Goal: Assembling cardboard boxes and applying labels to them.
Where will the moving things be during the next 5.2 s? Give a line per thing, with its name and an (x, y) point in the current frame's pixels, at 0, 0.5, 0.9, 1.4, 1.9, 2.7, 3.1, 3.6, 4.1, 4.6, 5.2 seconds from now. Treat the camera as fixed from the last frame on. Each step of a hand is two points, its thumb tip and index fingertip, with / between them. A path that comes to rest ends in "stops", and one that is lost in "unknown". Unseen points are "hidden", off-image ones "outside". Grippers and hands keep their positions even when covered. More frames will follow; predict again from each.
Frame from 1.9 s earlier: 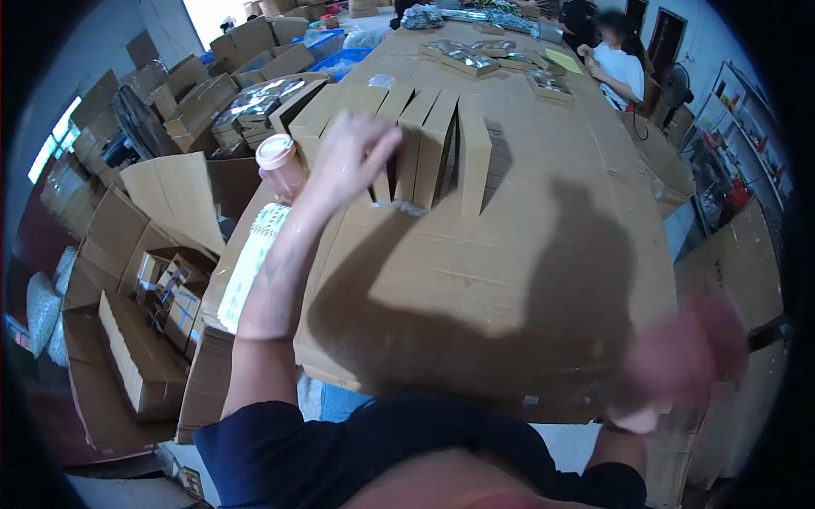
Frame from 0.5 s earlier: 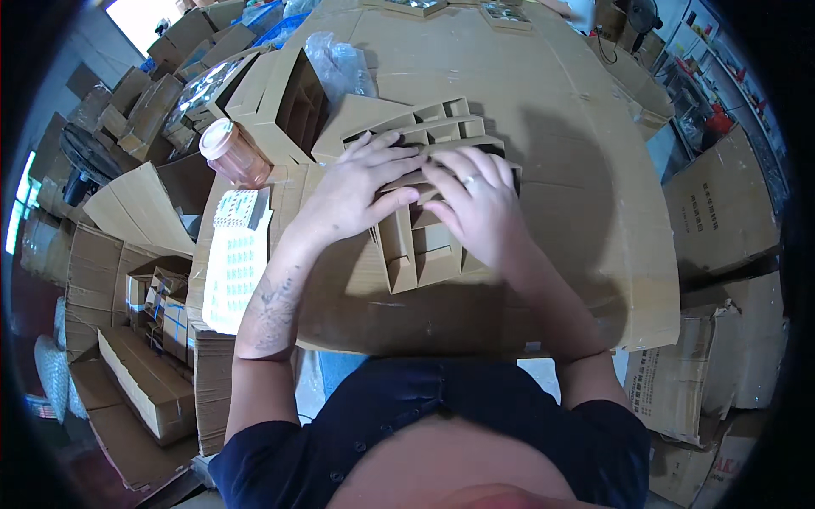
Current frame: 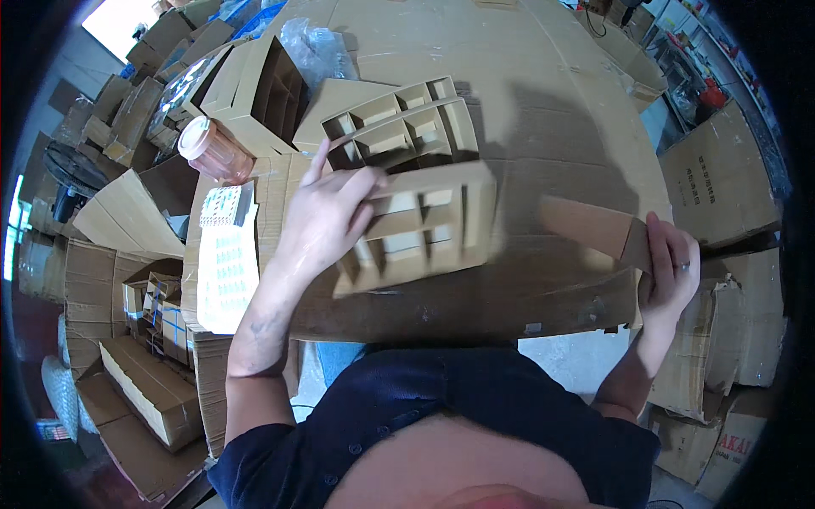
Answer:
cardboard divider tray: (596, 234) (530, 279) (530, 279) (530, 279) (531, 270) (518, 280) stops
cardboard divider tray: (415, 229) (368, 286) stops
cardboard divider tray: (407, 140) (407, 140) (429, 198) (544, 177) (532, 165) (523, 173) (500, 176) (503, 175) (500, 175) (509, 173) (509, 173)
cardboard divider tray: (390, 107) (390, 107) (390, 107) (379, 112) (376, 190) (394, 185) (380, 185) (376, 193) stops
bunch of Christmas label sheets: (223, 206) (223, 206) (223, 206) (223, 206) (223, 206) (223, 206) (223, 206) (232, 204) (203, 198) (364, 162) (383, 155)
left hand: (364, 204)/(381, 175) (349, 346)/(364, 330) (339, 136)/(321, 110) (315, 109)/(321, 90) (376, 255)/(374, 215) (404, 229)/(395, 208) (385, 213)/(382, 207) (228, 203)/(204, 197) (212, 199)/(192, 188) (359, 159)/(343, 138) (361, 164)/(343, 144)
right hand: (639, 241)/(637, 232) (472, 240)/(469, 217) (438, 193)/(419, 168) (552, 198)/(541, 163) (519, 226)/(506, 195) (523, 173)/(538, 146) (499, 162)/(502, 136) (502, 164)/(505, 141) (499, 165)/(502, 140) (383, 167)/(385, 157) (408, 151)/(408, 147)

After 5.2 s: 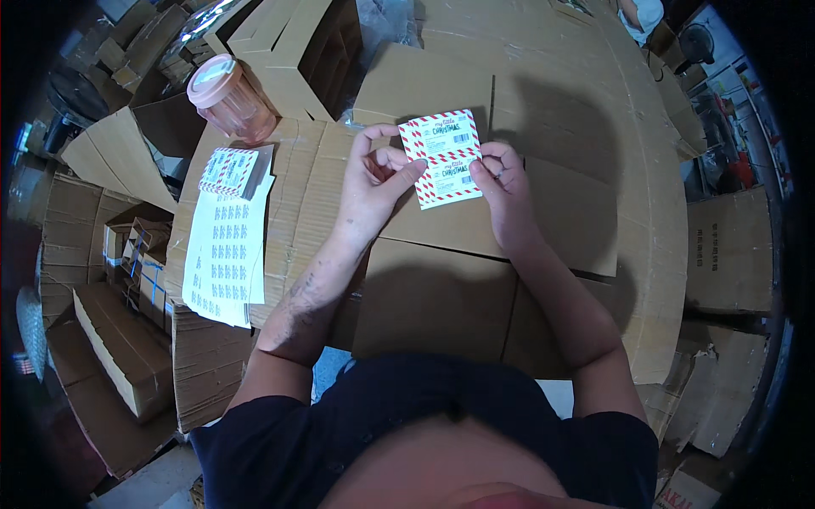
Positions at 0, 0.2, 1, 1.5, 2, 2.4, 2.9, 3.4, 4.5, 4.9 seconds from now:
bunch of Christmas label sheets: (443, 158) (442, 160) (466, 158) (458, 159) (455, 163) (451, 163) (450, 163) (454, 160) (443, 167) (441, 166)
spare Christmas label sheets: hidden (404, 143) (244, 128) (238, 164) (241, 160) (244, 157) (240, 159) (227, 172) stops
left hand: (419, 164)/(401, 132) (419, 164)/(395, 133) (242, 141)/(214, 132) (229, 165)/(216, 157) (232, 157)/(224, 151) (238, 156)/(213, 134) (261, 163)/(227, 141) (434, 189)/(445, 173) (421, 182)/(443, 180) (421, 184)/(443, 182)
right hand: (475, 162)/(473, 155) (468, 169)/(467, 160) (483, 163)/(472, 157) (480, 160)/(467, 155) (477, 161)/(464, 158) (475, 161)/(462, 157) (474, 160)/(462, 157) (476, 162)/(466, 158) (456, 181)/(462, 173) (455, 181)/(462, 175)

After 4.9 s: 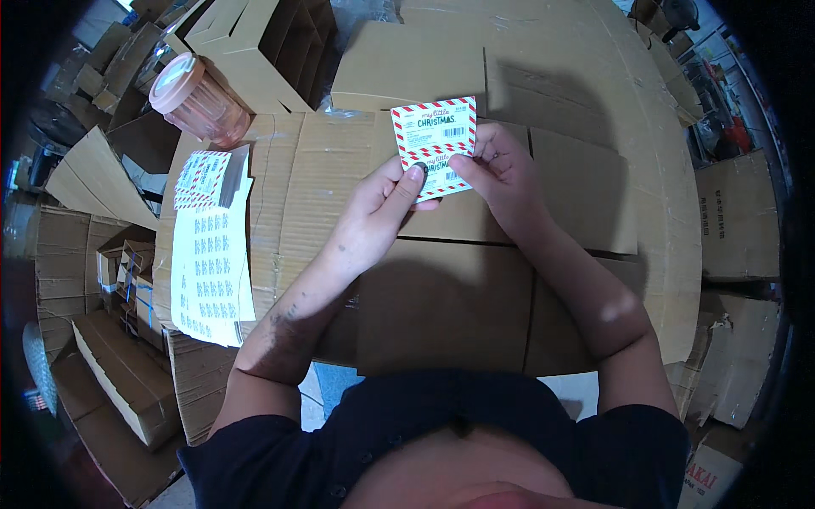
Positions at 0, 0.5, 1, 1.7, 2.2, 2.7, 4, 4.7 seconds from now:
bunch of Christmas label sheets: (436, 146) (433, 149) (435, 149) (434, 149) (433, 151) (430, 182) (433, 188) (428, 178)
left hand: (415, 167)/(440, 163) (411, 164)/(440, 165) (414, 164)/(440, 167) (419, 167)/(441, 177) (417, 171)/(444, 174) (419, 178)/(436, 190) (421, 178)/(422, 190) (418, 175)/(422, 182)
right hand: (454, 161)/(462, 153) (452, 164)/(456, 149) (454, 163)/(455, 150) (452, 163)/(455, 149) (440, 188)/(429, 151) (449, 179)/(447, 168) (454, 178)/(452, 165) (449, 186)/(451, 174)

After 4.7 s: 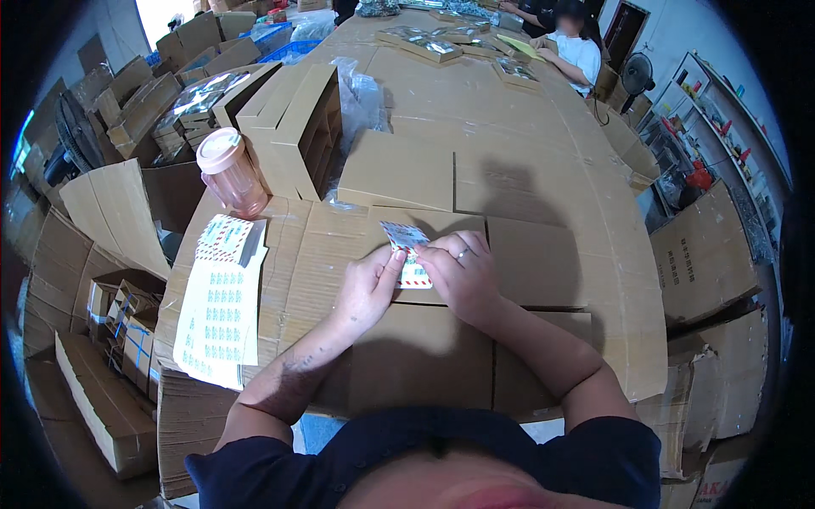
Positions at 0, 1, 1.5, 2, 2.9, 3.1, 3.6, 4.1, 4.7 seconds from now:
bunch of Christmas label sheets: (409, 256) (412, 252) (410, 250) (406, 246) (400, 243) (399, 242) (397, 249) (393, 246) (383, 236)
left hand: (401, 253)/(404, 260) (406, 254)/(405, 266) (402, 252)/(404, 263) (395, 246)/(404, 256) (382, 237)/(401, 248) (383, 236)/(405, 243) (384, 232)/(407, 243) (374, 232)/(396, 238) (363, 223)/(382, 230)
right hand: (425, 262)/(426, 252) (421, 264)/(428, 256) (424, 266)/(422, 254) (426, 256)/(425, 242) (425, 261)/(417, 244) (419, 266)/(418, 250) (425, 273)/(420, 266) (420, 279)/(405, 263) (417, 276)/(410, 267)

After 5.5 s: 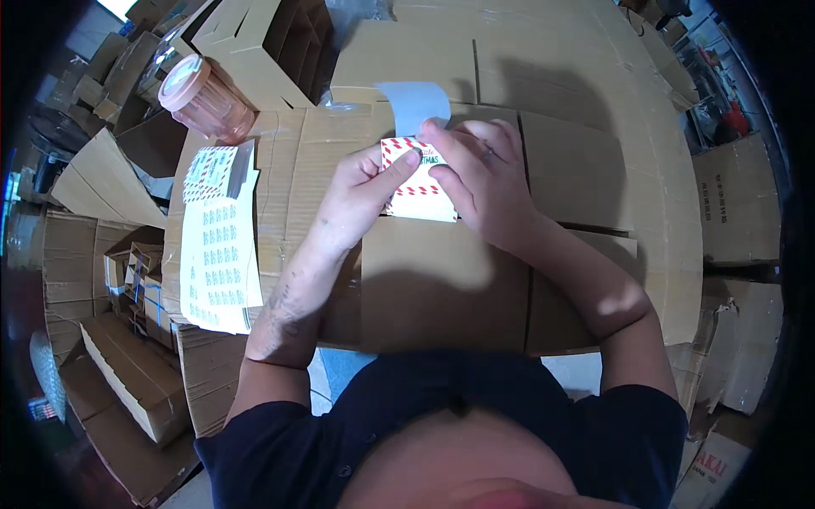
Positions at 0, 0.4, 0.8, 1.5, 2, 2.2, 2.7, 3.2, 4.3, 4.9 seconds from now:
bunch of Christmas label sheets: (418, 181) (425, 188) (413, 182) (400, 186) (432, 214) (429, 226) (397, 145) (349, 106) (348, 124) (342, 128)
striped Christmas label: (415, 107) (433, 98) (423, 104) (410, 117) (415, 136) (396, 170) (482, 117) (391, 112) (386, 117) (385, 117)
striped Christmas label: hidden hidden hidden hidden hidden hidden (445, 153) (404, 189) (395, 192) (395, 193)
left hand: (409, 157)/(425, 155) (422, 163)/(416, 145) (408, 150)/(401, 154) (396, 146)/(391, 151) (421, 168)/(425, 161) (409, 170)/(420, 162) (358, 120)/(371, 126) (305, 105)/(319, 106) (305, 107)/(325, 101) (297, 112)/(315, 103)
right hand: (438, 171)/(419, 129) (437, 172)/(432, 115) (438, 177)/(426, 124) (425, 202)/(416, 136) (438, 183)/(418, 149) (432, 204)/(405, 186) (460, 162)/(465, 131) (406, 174)/(403, 114) (395, 178)/(394, 119) (394, 176)/(395, 116)

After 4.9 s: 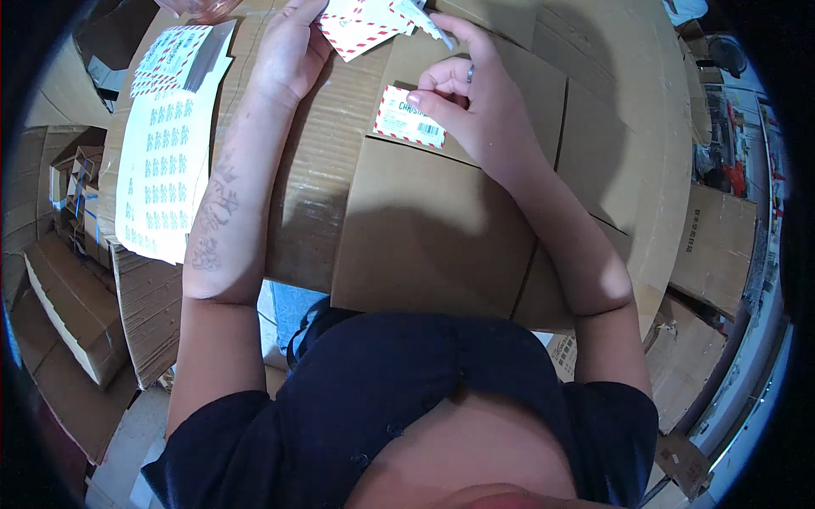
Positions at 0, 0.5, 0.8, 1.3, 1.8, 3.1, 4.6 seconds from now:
bunch of Christmas label sheets: (364, 22) (369, 23) (373, 24) (370, 15) (375, 3) hidden hidden
striped Christmas label: (430, 25) (430, 26) (401, 29) (419, 19) outside (388, 282) (382, 278)
striped Christmas label: (410, 117) (412, 118) (415, 118) (413, 115) (419, 115) (440, 151) hidden
right hand: (417, 96)/(441, 28) (418, 104)/(437, 34) (409, 112)/(419, 39) (423, 115)/(446, 24) (425, 83)/(455, 7) (384, 277)/(400, 268) (389, 257)/(424, 221)

